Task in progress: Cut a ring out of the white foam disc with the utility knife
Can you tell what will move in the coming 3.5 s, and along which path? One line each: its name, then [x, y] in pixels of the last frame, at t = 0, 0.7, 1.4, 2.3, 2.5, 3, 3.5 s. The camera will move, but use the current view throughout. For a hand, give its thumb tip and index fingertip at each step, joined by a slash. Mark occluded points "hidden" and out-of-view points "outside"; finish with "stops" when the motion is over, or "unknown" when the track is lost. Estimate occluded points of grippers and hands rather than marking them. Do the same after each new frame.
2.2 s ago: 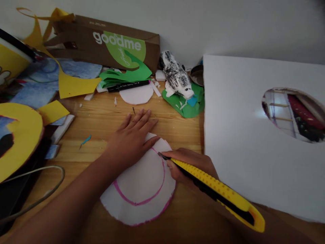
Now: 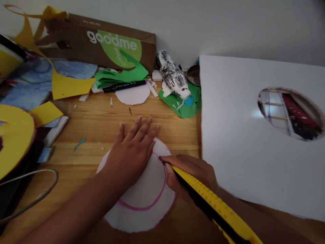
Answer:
yellow utility knife: [209, 202] [228, 206] [211, 136] stops
white foam disc: [139, 185] [140, 184] [166, 143] [183, 114] [195, 109] [194, 111] [194, 105]
left hand: [152, 143]/[158, 128] [155, 142]/[156, 129] [116, 87]/[115, 88] [156, 120]/[141, 109] [168, 124]/[154, 108] [171, 126]/[153, 106] [169, 124]/[152, 106]
right hand: [169, 168]/[161, 161] [182, 165]/[173, 151] [176, 169]/[171, 150] [182, 130]/[191, 115] [189, 124]/[192, 113] [191, 127]/[194, 110] [201, 122]/[201, 114]

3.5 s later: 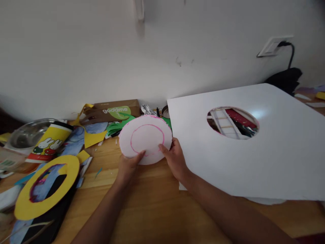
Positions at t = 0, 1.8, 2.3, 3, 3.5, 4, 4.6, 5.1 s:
white foam disc: [146, 140] [149, 146] [149, 146] [140, 138] [150, 136] [150, 134] [154, 138] [155, 140]
left hand: [145, 149]/[138, 141] [141, 147]/[133, 142] [141, 148]/[133, 142] [135, 149]/[139, 144] [141, 151]/[144, 149] [146, 155]/[147, 148] [147, 155]/[148, 148] [147, 154]/[149, 154]
right hand: [160, 145]/[164, 140] [162, 147]/[168, 142] [161, 147]/[167, 143] [147, 172]/[143, 163] [150, 161]/[151, 143] [152, 157]/[150, 145] [150, 159]/[157, 139] [151, 157]/[157, 139]

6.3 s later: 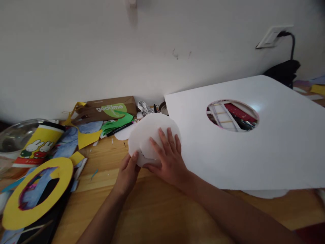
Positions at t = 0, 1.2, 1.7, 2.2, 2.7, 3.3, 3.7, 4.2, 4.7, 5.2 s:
white foam disc: [154, 139] [153, 146] [154, 147] [155, 147] [150, 151] [150, 151] [151, 152] [152, 151] [149, 153] [149, 155]
left hand: [136, 150]/[140, 148] [137, 149]/[141, 148] [138, 150]/[142, 150] [138, 151]/[142, 154] [135, 147]/[139, 147] [136, 148]/[139, 148] [136, 149]/[139, 151] [134, 148]/[140, 149] [128, 144]/[138, 142] [134, 148]/[136, 145]
right hand: [145, 164]/[149, 139] [143, 170]/[142, 148] [146, 165]/[143, 147] [146, 164]/[142, 147] [146, 171]/[138, 155] [148, 170]/[139, 154] [148, 170]/[139, 152] [146, 171]/[140, 150] [153, 163]/[139, 156] [150, 165]/[138, 161]

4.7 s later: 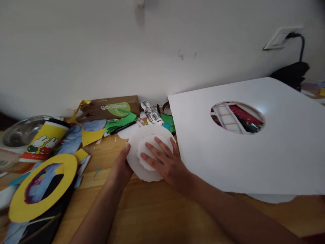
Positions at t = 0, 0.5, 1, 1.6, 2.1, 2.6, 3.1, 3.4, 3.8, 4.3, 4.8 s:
yellow utility knife: hidden hidden hidden [162, 142] [162, 142] [162, 142] [162, 142] [162, 142] [161, 149] [171, 190] [171, 189]
white foam disc: [152, 152] [152, 154] [153, 155] [150, 164] [164, 184] [152, 177] [146, 181] [148, 222] [148, 214] stops
white foam ring: [151, 152] [148, 149] [147, 146] [131, 141] [119, 152] [110, 135] [112, 162] stops
left hand: [132, 143]/[142, 140] [138, 147]/[139, 144] [136, 148]/[137, 146] [105, 142]/[115, 140] [100, 149]/[104, 141] [88, 144]/[100, 143] [124, 190]/[129, 177] [135, 198]/[139, 186] [151, 227]/[153, 204] [160, 236]/[153, 206] [158, 232]/[153, 207]
right hand: [156, 162]/[142, 155] [154, 164]/[142, 160] [154, 166]/[143, 161] [159, 168]/[146, 159] [160, 178]/[160, 177] [157, 165]/[165, 175] [150, 167]/[154, 173] [153, 159]/[157, 156] [157, 159]/[161, 150] [168, 198]/[162, 188] [168, 195]/[164, 186]

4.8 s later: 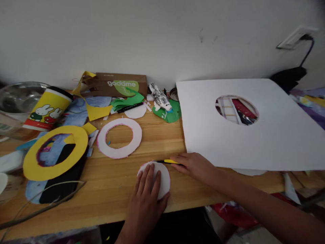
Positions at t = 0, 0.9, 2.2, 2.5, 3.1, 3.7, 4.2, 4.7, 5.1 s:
yellow utility knife: [173, 162] [170, 164] [174, 172] [177, 176] [180, 180] [176, 166] [180, 165] [192, 169] [200, 166]
white foam disc: [155, 180] [155, 180] [155, 180] [155, 180] [156, 180] [172, 181] [172, 180] [172, 179] [156, 171]
thin white foam strip: hidden hidden hidden hidden hidden [162, 162] [162, 162] [162, 162] [175, 163]
left hand: [164, 190]/[161, 172] [163, 187]/[161, 171] [164, 186]/[161, 170] [163, 187]/[161, 171] [168, 194]/[162, 174] [179, 194]/[171, 186] [183, 195]/[177, 176] [181, 194]/[176, 176] [159, 186]/[163, 169]
right hand: [173, 165]/[169, 159] [185, 166]/[172, 160] [193, 183]/[179, 169] [194, 190]/[181, 176] [192, 191]/[184, 179] [193, 169]/[179, 162] [196, 165]/[183, 160] [214, 174]/[194, 165] [207, 174]/[198, 162]

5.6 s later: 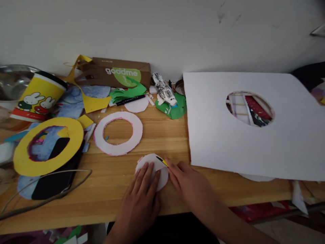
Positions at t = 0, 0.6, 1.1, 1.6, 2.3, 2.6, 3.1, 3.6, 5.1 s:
yellow utility knife: [165, 163] [162, 160] [178, 175] [189, 175] [164, 166] [163, 166] [161, 162] [179, 193] [170, 167]
thin white foam strip: hidden hidden hidden [179, 177] [190, 158] stops
left hand: [153, 191]/[160, 171] [155, 188]/[160, 171] [156, 186]/[160, 171] [161, 187]/[159, 166] [157, 183]/[155, 163] [158, 183]/[156, 163] [156, 185]/[156, 163] [160, 185]/[156, 163] [159, 184]/[162, 168]
right hand: [173, 172]/[166, 158] [178, 173]/[164, 157] [201, 193]/[179, 172] [199, 198]/[194, 169] [171, 183]/[164, 162] [170, 181]/[162, 160] [173, 181]/[162, 159] [193, 218]/[181, 189] [179, 189]/[169, 165]

